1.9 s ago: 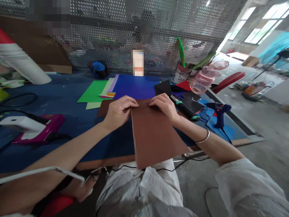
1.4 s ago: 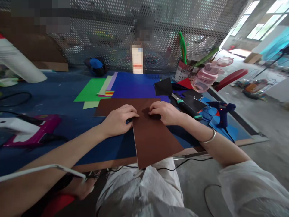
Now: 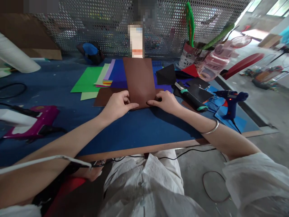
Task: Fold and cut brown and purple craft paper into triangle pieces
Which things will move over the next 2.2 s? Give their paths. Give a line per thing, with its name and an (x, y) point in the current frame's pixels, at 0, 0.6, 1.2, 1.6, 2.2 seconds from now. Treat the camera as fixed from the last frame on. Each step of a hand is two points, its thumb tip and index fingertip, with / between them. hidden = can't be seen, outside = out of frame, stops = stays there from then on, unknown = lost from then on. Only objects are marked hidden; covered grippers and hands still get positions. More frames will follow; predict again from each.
brown craft paper sheet: (140, 83) (140, 85) (139, 86) (138, 85) (135, 81)

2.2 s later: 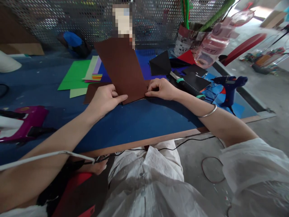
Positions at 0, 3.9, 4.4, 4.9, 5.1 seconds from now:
brown craft paper sheet: (126, 72) (129, 78) (130, 78) (128, 82) (130, 86)
right hand: (145, 95)/(149, 97) (141, 97)/(149, 95) (148, 91)/(150, 90) (140, 97)/(145, 93) (142, 97)/(145, 93)

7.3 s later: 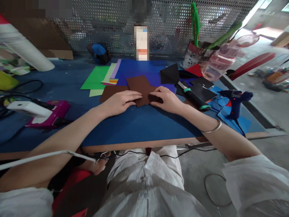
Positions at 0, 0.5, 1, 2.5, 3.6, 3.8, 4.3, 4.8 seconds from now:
brown craft paper sheet: (141, 89) (140, 85) (144, 90) (142, 97) (139, 98) (139, 98) (144, 99) (145, 100)
left hand: (136, 102)/(143, 98) (141, 105)/(146, 94) (138, 93)/(141, 89) (135, 93)/(131, 95) (128, 86)/(124, 98) (125, 84)/(123, 99) (141, 102)/(140, 95) (141, 100)/(142, 102)
right hand: (151, 103)/(149, 95) (151, 103)/(148, 93) (154, 92)/(150, 94) (154, 94)/(151, 99) (151, 98)/(148, 103) (151, 100)/(148, 104) (152, 100)/(149, 101) (149, 104)/(147, 101)

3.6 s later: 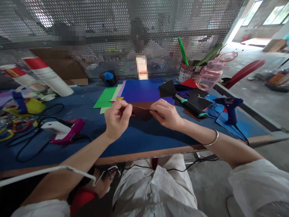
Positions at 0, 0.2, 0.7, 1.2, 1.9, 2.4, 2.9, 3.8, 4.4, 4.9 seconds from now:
brown craft paper sheet: (141, 112) (141, 111) (145, 113) (146, 113) (146, 112) (144, 110) (144, 107) (146, 112) (145, 109) (145, 110)
left hand: (132, 103)/(129, 113) (130, 102)/(128, 114) (143, 115)/(142, 109) (143, 113)/(144, 115) (136, 114)/(137, 119) (137, 113)/(138, 119) (145, 118)/(148, 120) (142, 118)/(137, 123) (139, 115)/(134, 121) (147, 120)/(146, 125)
right hand: (151, 111)/(149, 115) (151, 112)/(149, 116) (152, 112)/(150, 114) (150, 116)/(148, 114) (154, 116)/(159, 121) (149, 119)/(148, 115) (151, 118)/(152, 121) (152, 119)/(155, 125) (154, 115)/(157, 120) (152, 120)/(154, 125)

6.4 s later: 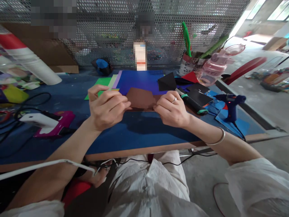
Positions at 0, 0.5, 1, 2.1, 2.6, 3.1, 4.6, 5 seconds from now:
brown craft paper sheet: (141, 99) (142, 98) (137, 111) (139, 110) (140, 107) (147, 102) (129, 89) (132, 89)
left hand: (127, 101)/(126, 106) (135, 113)/(130, 102) (148, 121)/(153, 110) (135, 100)/(136, 97) (133, 100)/(136, 100) (131, 98)/(132, 97) (132, 95)/(140, 102) (132, 94)/(140, 101)
right hand: (157, 105)/(157, 112) (159, 90)/(165, 98) (157, 112)/(162, 116) (148, 119)/(145, 101) (150, 118)/(150, 102) (153, 112)/(156, 100) (145, 105)/(149, 105) (146, 104)/(150, 105)

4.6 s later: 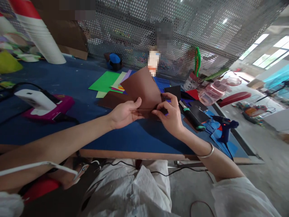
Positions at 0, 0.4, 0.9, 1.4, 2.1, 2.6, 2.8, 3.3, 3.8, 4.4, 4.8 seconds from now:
brown craft paper sheet: (143, 92) (145, 92) (146, 91) (140, 86) (138, 83) (138, 82) (139, 84) (142, 90) (142, 89) (140, 86) (142, 88)
left hand: (145, 97)/(150, 106) (144, 97)/(150, 105) (150, 103)/(150, 107) (146, 100)/(134, 113) (141, 97)/(133, 105) (140, 98)/(133, 104) (142, 99)/(132, 105) (144, 101)/(136, 105) (140, 101)/(133, 104) (144, 98)/(131, 106) (143, 99)/(132, 107)
right hand: (153, 109)/(156, 111) (154, 109)/(158, 110) (154, 109)/(158, 110) (153, 105)/(165, 95) (164, 98)/(159, 104) (164, 97)/(162, 109) (167, 96)/(165, 110) (167, 96)/(167, 116) (165, 97)/(158, 117) (163, 100)/(158, 121) (156, 105)/(156, 128)

